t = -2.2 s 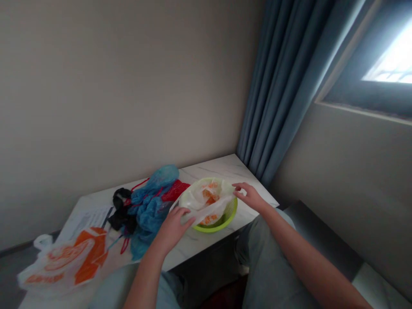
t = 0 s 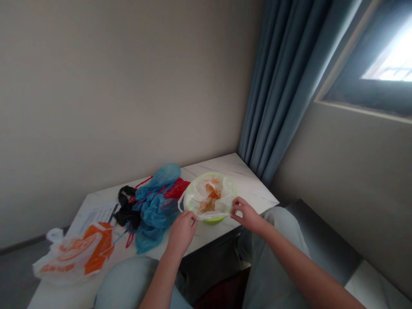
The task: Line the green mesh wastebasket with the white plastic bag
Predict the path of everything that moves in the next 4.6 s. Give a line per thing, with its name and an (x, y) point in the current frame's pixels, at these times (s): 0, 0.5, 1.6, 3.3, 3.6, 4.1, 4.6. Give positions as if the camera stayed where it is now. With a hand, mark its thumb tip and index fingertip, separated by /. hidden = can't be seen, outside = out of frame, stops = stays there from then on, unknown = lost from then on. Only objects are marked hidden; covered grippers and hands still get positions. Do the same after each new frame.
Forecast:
right hand: (231, 216)/(232, 217) (229, 223)/(229, 226) (237, 183)/(236, 187) (229, 180)/(228, 181) (230, 180)/(231, 181) (230, 183)/(232, 183) (232, 185)/(234, 185)

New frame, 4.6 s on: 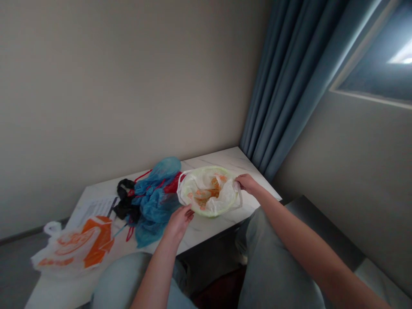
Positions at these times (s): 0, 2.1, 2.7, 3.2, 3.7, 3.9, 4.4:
left hand: (192, 206)/(190, 205) (185, 204)/(181, 207) (187, 204)/(183, 205) (186, 202)/(183, 198) (183, 203)/(182, 199) (180, 202)/(181, 203) (183, 199)/(183, 197)
right hand: (235, 181)/(236, 180) (229, 178)/(231, 174) (228, 176)/(230, 177) stops

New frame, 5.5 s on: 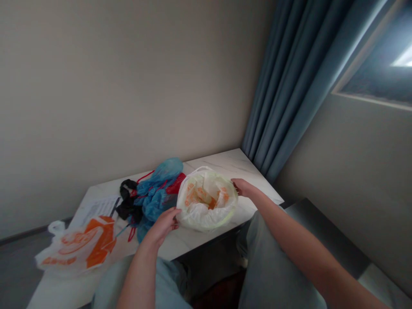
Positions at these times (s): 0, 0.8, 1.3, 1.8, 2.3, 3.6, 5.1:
white plastic bag with orange print: (207, 197) (205, 198) (206, 195) (207, 194) (211, 195) (210, 190) (211, 210)
left hand: (183, 211)/(184, 211) (180, 209)/(179, 207) (183, 200)/(178, 194) (185, 202)/(180, 190) (186, 205)/(187, 211) (163, 194)/(164, 196) (205, 194)/(209, 192)
right hand: (230, 183)/(229, 185) (229, 184)/(230, 184) (231, 185)/(231, 180) (226, 192)/(224, 188) (237, 171)/(236, 174) (251, 162)/(251, 159) (205, 196)/(202, 196)

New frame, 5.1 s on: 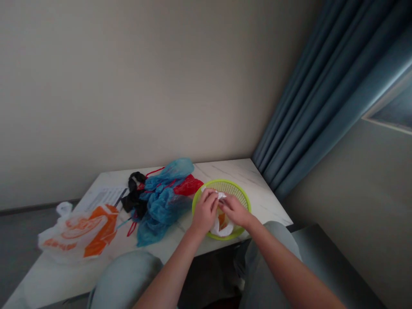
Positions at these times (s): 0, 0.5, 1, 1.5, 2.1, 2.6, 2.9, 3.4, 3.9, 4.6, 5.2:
white plastic bag with orange print: (221, 220) (221, 221) (220, 220) (219, 217) (217, 214) (218, 212) (217, 207) (222, 202) (221, 201) (221, 211) (223, 214)
left hand: (218, 201)/(222, 200) (215, 202)/(214, 195) (218, 202)/(216, 205) (215, 200)/(219, 195) (213, 197)/(217, 201) (212, 197)/(214, 196) (199, 191)/(196, 191) (193, 187)/(188, 189) (212, 197)/(211, 195) (213, 205)/(217, 192) (221, 206)/(219, 192)
right hand: (217, 204)/(213, 203) (214, 202)/(212, 204) (220, 195)/(218, 194) (219, 199)/(221, 196) (222, 197)/(215, 200) (217, 198)/(216, 198) (230, 189)/(230, 193) (236, 184)/(238, 187) (230, 196)/(229, 193) (222, 197)/(219, 199) (218, 198)/(217, 200)

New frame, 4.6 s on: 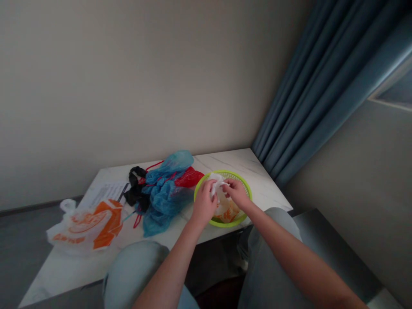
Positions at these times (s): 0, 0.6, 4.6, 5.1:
white plastic bag with orange print: (223, 200) (225, 203) outside outside
right hand: (223, 186)/(220, 189) (219, 188)/(219, 190) (242, 283)/(217, 304) (231, 266)/(215, 257)

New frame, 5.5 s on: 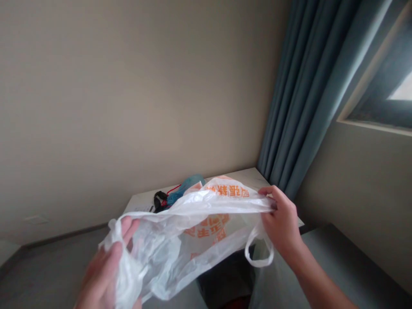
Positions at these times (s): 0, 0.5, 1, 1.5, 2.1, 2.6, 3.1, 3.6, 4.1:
white plastic bag with orange print: (193, 229) (226, 212) (231, 210) (230, 213) (231, 210) stops
right hand: (269, 211)/(260, 198) (263, 206)/(257, 200) (248, 204)/(242, 196) (252, 206)/(249, 205) (246, 191)/(247, 196) (241, 190)/(243, 194) unknown

